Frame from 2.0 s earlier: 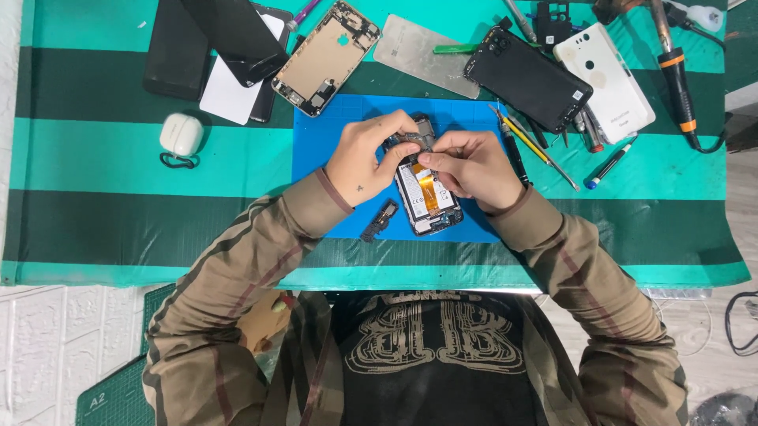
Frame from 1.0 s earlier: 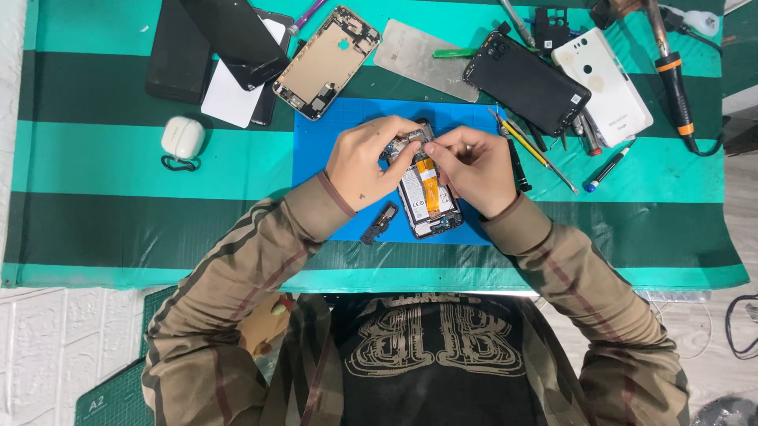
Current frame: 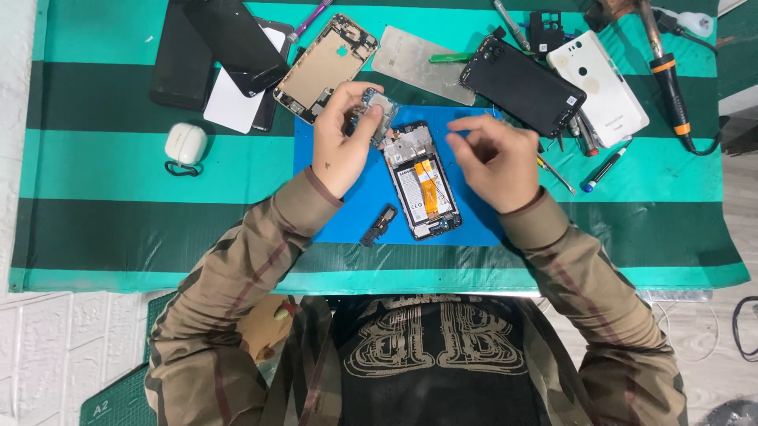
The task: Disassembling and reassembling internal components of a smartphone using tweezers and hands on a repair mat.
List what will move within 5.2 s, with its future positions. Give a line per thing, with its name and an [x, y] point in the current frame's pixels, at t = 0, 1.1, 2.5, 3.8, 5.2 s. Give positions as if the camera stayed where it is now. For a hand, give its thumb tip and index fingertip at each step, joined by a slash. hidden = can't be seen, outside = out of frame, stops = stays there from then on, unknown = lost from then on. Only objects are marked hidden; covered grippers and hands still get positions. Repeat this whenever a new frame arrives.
blue phone motherboard: [374, 116] [388, 109] [425, 146] [435, 166] [438, 162]
small black camera module: hidden [464, 164] [477, 151] [504, 158] [470, 174]
left hand: [369, 104]/[376, 90] [378, 100]/[383, 87] [426, 160]/[426, 127] [436, 185]/[436, 133] [429, 185]/[431, 138]
right hand: [451, 136]/[448, 128] [468, 165]/[466, 159] [473, 165]/[478, 140] [492, 170]/[513, 154] [464, 187]/[482, 168]

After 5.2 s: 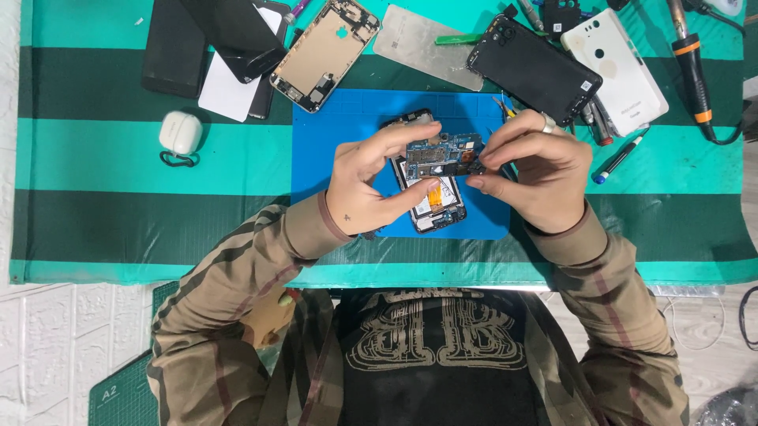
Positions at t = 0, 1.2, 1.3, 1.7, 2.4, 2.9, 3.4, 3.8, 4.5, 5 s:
blue phone motherboard: [442, 155] [448, 161] [448, 161] [446, 159] [446, 160] [448, 162] [446, 162] [445, 162] [444, 167] [435, 173]
small black camera module: [476, 167] [469, 166] [469, 166] [471, 166] [470, 164] [462, 163] [457, 160] [458, 156] [458, 158] [450, 168]
left hand: [432, 179]/[435, 129] [438, 180]/[446, 136] [439, 180]/[445, 135] [437, 179]/[441, 139] [442, 180]/[444, 143] [438, 177]/[447, 150] [431, 171]/[441, 149] [432, 165]/[448, 141] [430, 169]/[446, 149] [441, 175]/[437, 159]
right hand: [469, 180]/[489, 160] [461, 173]/[478, 158] [462, 172]/[479, 159] [462, 174]/[484, 160] [460, 172]/[483, 163] [451, 171]/[475, 161] [451, 167]/[469, 150] [455, 162]/[468, 144] [454, 166]/[467, 147] [446, 179]/[459, 159]

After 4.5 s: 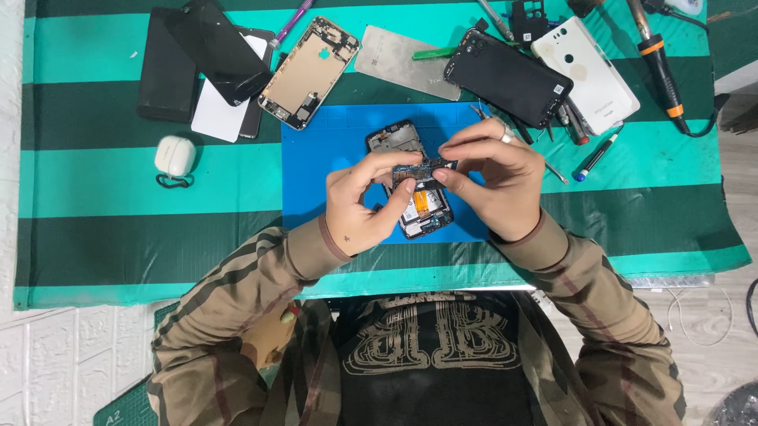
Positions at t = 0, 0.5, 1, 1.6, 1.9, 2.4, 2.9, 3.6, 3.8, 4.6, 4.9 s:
blue phone motherboard: [423, 173] [414, 179] [415, 177] [415, 174] [417, 172] [418, 169] [414, 164] [409, 162] [412, 162] [422, 173] [424, 173]
small black camera module: [436, 163] [429, 173] [432, 172] [471, 149] [464, 160] [471, 157] [471, 162] [465, 163] [457, 165] [436, 168] [434, 171]
left hand: [409, 175]/[421, 155] [420, 180]/[415, 166] [415, 182]/[411, 164] [417, 184]/[407, 157] [419, 186]/[412, 158] [419, 182]/[413, 156] [393, 178]/[404, 157] [392, 182]/[406, 149] [398, 184]/[409, 150] [409, 190]/[419, 162] [409, 189]/[419, 165]
right hand: [433, 171]/[444, 153] [426, 184]/[436, 165] [432, 178]/[442, 166] [469, 160]/[483, 143] [459, 171]/[474, 154] [466, 161]/[464, 149] [469, 163]/[475, 167] [461, 167]/[480, 160] [453, 174]/[469, 161] [439, 169]/[449, 162] [437, 170]/[445, 169]

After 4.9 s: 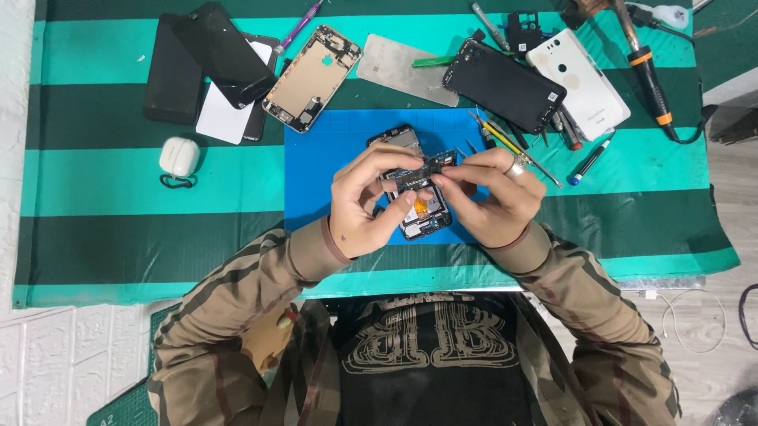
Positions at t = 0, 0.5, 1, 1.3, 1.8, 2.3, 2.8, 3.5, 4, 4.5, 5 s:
blue phone motherboard: [425, 172] [425, 173] [422, 170] [423, 172] [419, 175] [420, 176] [421, 177] [426, 172] [415, 189] [414, 174] [413, 174]
small black camera module: [435, 170] [436, 172] [433, 179] [429, 180] [428, 174] [428, 174] [429, 172] [451, 170] [453, 174] [438, 169] [436, 170]
left hand: [411, 188]/[421, 164] [414, 188]/[423, 156] [408, 179]/[417, 148] [410, 178]/[419, 146] [413, 177]/[425, 150] [412, 177]/[424, 150] [416, 181]/[425, 150] [412, 176]/[421, 150] [422, 184]/[428, 151] [421, 181]/[420, 149] [421, 181]/[422, 154]
right hand: [438, 170]/[446, 168] [440, 170]/[446, 172] [438, 177]/[444, 180] [435, 179]/[438, 180] [433, 169]/[434, 165] [431, 175]/[431, 166] [437, 171]/[436, 168] [458, 174]/[465, 178] [459, 174]/[466, 170] [446, 173]/[447, 164] [444, 173]/[444, 163]

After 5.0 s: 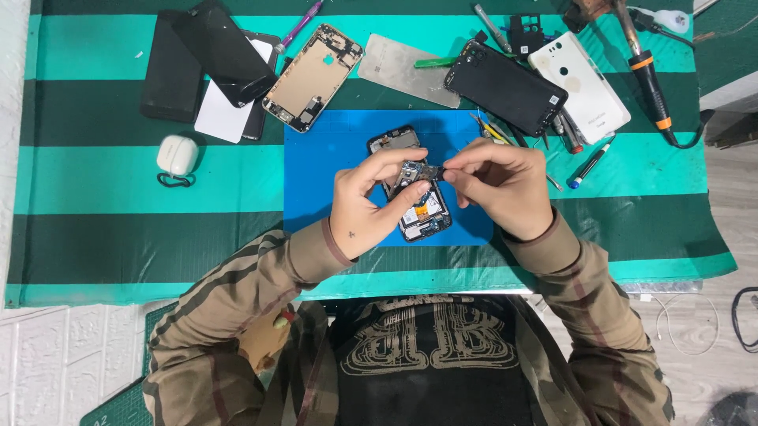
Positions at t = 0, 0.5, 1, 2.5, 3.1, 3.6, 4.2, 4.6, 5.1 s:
blue phone motherboard: [416, 176] [414, 175] [413, 175] [411, 189] [412, 189] [407, 179] [399, 157] [370, 123] [336, 154]
small black camera module: [438, 172] [436, 168] [433, 164] [432, 181] [433, 181] [457, 162] [473, 151] [478, 152] [461, 157]
left hand: [424, 183]/[425, 156] [423, 182]/[423, 152] [427, 175]/[422, 152] [426, 189]/[420, 166] [431, 190]/[424, 158] [422, 185]/[406, 144] [390, 150]/[386, 127] [357, 114]/[354, 106] [338, 120]/[345, 125]
right hand: [446, 175]/[446, 165] [444, 171]/[446, 163] [438, 164]/[438, 157] [433, 186]/[438, 174] [433, 186]/[440, 172] [453, 168]/[461, 150] [468, 160]/[479, 140] [475, 156]/[485, 142] [457, 161]/[469, 148]

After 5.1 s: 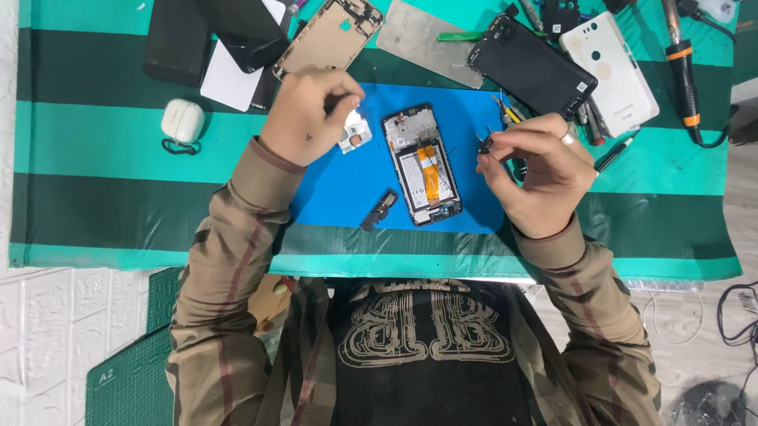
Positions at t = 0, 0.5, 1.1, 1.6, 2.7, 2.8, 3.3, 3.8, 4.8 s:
small black camera module: [486, 146] [484, 144] [491, 136] [493, 135] [488, 139] [487, 140] [452, 151] stops
opened smartphone with battery and orange flex cable: [422, 164] [422, 165] [427, 161] [430, 166] [432, 169] [432, 169] [442, 170] [449, 173] [453, 177]
left hand: [356, 94]/[363, 100] [394, 123]/[384, 109] [389, 104]/[391, 114] [408, 117]/[402, 91] [405, 121]/[402, 101] [405, 122]/[403, 101] [419, 147]/[422, 112] [423, 152]/[431, 117] [439, 158]/[438, 134]
right hand: [481, 149]/[495, 137] [479, 149]/[494, 137] [487, 140]/[498, 128] [489, 138]/[500, 126] [484, 142]/[497, 130] [482, 144]/[497, 133] [452, 153]/[458, 143] [450, 147]/[458, 137] [455, 153]/[454, 147]

